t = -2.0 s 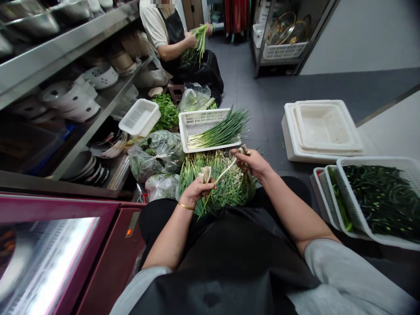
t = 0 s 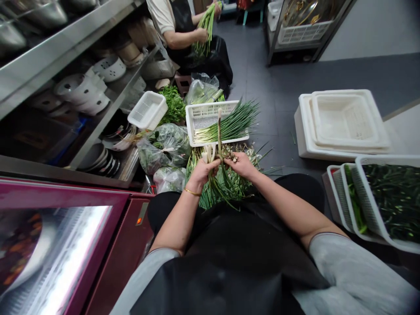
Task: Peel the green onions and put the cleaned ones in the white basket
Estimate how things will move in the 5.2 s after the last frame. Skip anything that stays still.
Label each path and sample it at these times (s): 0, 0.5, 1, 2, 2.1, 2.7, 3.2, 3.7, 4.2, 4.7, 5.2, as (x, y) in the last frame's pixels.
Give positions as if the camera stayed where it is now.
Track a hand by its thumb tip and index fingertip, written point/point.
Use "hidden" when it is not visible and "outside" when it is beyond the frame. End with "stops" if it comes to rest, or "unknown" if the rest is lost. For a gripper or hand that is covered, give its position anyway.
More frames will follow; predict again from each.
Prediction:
bunch of peeled green onions: (213, 173) (214, 175) (216, 176) (205, 182) (205, 181) (197, 169) (220, 169) (208, 168) (210, 175) stops
bunch of unpeeled green onions: (239, 169) (240, 167) (240, 167) (298, 134) (285, 138) (251, 140) (243, 152) (232, 168) (237, 165) (237, 166) (231, 168)
left hand: (223, 160)/(221, 159) (223, 166)/(219, 165) (226, 167)/(222, 167) (216, 175)/(213, 176) (215, 173)/(213, 175) (201, 152)/(200, 161) (232, 163)/(229, 160) (217, 153)/(213, 155) (222, 165)/(218, 164) stops
right hand: (220, 160)/(224, 164) (222, 164)/(226, 165) (224, 162)/(229, 161) (285, 106)/(286, 112) (269, 117)/(274, 121) (233, 118)/(233, 121) (233, 126)/(229, 136) (216, 161)/(220, 163) (222, 160)/(229, 163) (224, 161)/(229, 167) (221, 164)/(227, 168)

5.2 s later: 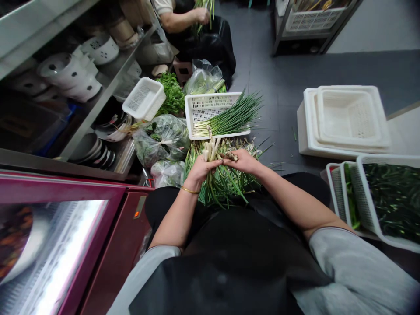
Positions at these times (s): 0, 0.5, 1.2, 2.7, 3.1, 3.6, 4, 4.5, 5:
bunch of peeled green onions: (212, 170) (212, 169) (208, 168) (207, 173) (205, 176) (211, 166) stops
bunch of unpeeled green onions: (235, 164) (241, 153) (251, 149) (268, 141) (271, 134) (229, 150) (233, 156) stops
left hand: (224, 161)/(221, 158) (220, 160)/(220, 159) (221, 156)/(219, 154) (218, 165)/(213, 162) (214, 171)/(211, 167) (223, 157)/(220, 153) (223, 158)/(219, 154) (225, 156)/(221, 153) (225, 153)/(222, 153)
right hand: (224, 160)/(231, 164) (223, 153)/(223, 152) (229, 136)/(233, 141) (250, 128)/(252, 121) (265, 109)/(263, 111) (215, 149)/(219, 150) (220, 154)/(226, 154) (223, 154)/(222, 152) (224, 150)/(229, 148)

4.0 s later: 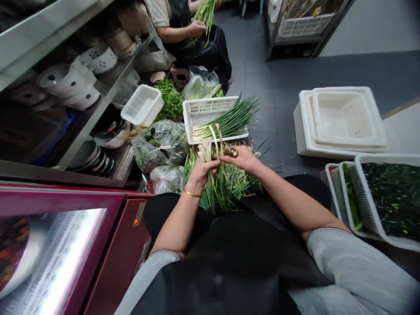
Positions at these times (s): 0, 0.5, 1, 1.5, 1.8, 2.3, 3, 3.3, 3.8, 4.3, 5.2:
bunch of peeled green onions: (211, 173) (212, 173) (211, 174) (215, 175) (213, 179) (202, 184) (207, 175) (200, 175) (215, 173) (209, 174) (201, 179)
bunch of unpeeled green onions: (231, 160) (234, 164) (233, 163) (233, 162) (238, 163) (233, 163) (225, 163) (242, 148) (232, 156) (231, 165) (263, 147)
left hand: (221, 162)/(217, 159) (223, 160)/(219, 158) (223, 158)/(220, 157) (226, 161)/(222, 161) (223, 166)/(218, 167) (213, 174)/(207, 174) (218, 169)/(217, 163) (204, 160)/(206, 164) (228, 164)/(223, 162) (220, 166)/(216, 165) (211, 172)/(208, 171)

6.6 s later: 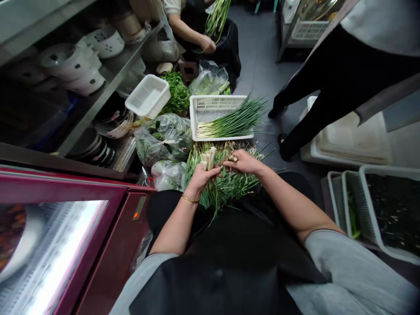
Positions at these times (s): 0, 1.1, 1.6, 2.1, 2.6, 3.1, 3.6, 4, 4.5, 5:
bunch of peeled green onions: (210, 177) (206, 179) (205, 180) (207, 180) (204, 180) (209, 175) (202, 175) (217, 176) (212, 174) (217, 173)
bunch of unpeeled green onions: (238, 166) (234, 166) (250, 157) (262, 146) (264, 146) (243, 156) (246, 144) (230, 153) (259, 154) (240, 156)
left hand: (222, 169)/(219, 170) (218, 171)/(217, 166) (214, 172)/(215, 165) (220, 171)/(219, 171) (217, 172)/(215, 173) (215, 163)/(215, 166) (216, 157)/(212, 157) (229, 167)/(223, 165) (222, 167)/(223, 165) (229, 163)/(225, 161)
right hand: (220, 165)/(223, 168) (219, 160)/(224, 163) (232, 147)/(235, 141) (244, 136)/(244, 134) (254, 128)/(255, 131) (237, 128)/(236, 133) (231, 116)/(233, 121) (223, 144)/(226, 145) (245, 143)/(248, 144) (232, 157)/(235, 161)

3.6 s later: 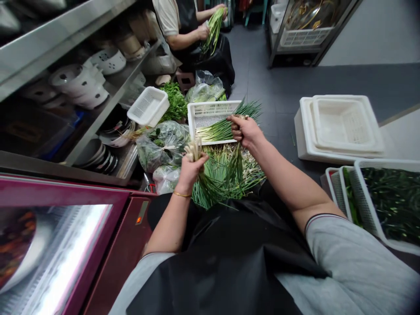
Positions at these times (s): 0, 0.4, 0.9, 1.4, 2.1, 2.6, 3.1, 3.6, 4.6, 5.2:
bunch of peeled green onions: (200, 173) (215, 175) (209, 173) (215, 171) (212, 172) (212, 175) (208, 173) (211, 171) (210, 172) (211, 169)
bunch of unpeeled green onions: (239, 143) (225, 152) (252, 151) (235, 155) (233, 153) (245, 149) (247, 148) (237, 144) stops
left hand: (212, 156)/(209, 156) (225, 165)/(220, 164) (218, 166)/(219, 164) (225, 162)/(222, 160) (221, 162)/(217, 161) (223, 166)/(219, 167) (216, 165)/(214, 163) (222, 161)/(218, 161) (219, 166)/(215, 164) (221, 158)/(219, 159)
right hand: (224, 118)/(225, 122) (218, 143)/(221, 144) (239, 142)/(242, 143) (228, 156)/(231, 159) (225, 155)/(228, 155) (231, 145)/(236, 146) (233, 147)/(233, 144) (228, 139)/(232, 147) (223, 144)/(223, 141) (234, 127)/(228, 138)

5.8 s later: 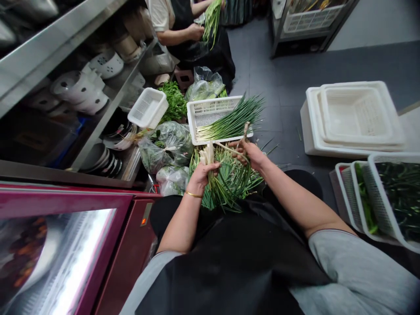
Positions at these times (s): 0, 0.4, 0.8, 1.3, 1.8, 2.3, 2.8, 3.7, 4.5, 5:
bunch of peeled green onions: (212, 172) (201, 175) (222, 163) (207, 170) (214, 177) (211, 171) (213, 173) (218, 176) (219, 167) (214, 172)
bunch of unpeeled green onions: (244, 150) (274, 148) (283, 142) (253, 149) (238, 156) (238, 162) (299, 156) (249, 145) (229, 156) (234, 148)
left hand: (221, 166)/(217, 164) (204, 165)/(200, 162) (231, 152)/(228, 149) (215, 160)/(215, 162) (225, 168)/(222, 162) (222, 162)/(218, 161) unknown
right hand: (234, 144)/(229, 149) (262, 146)/(260, 151) (268, 135)/(266, 140) (243, 145)/(244, 154) (227, 157)/(227, 158) (225, 164)/(230, 168) (289, 158)/(295, 162) (244, 128)/(245, 135) (223, 137)/(218, 146) (226, 148)/(227, 151)

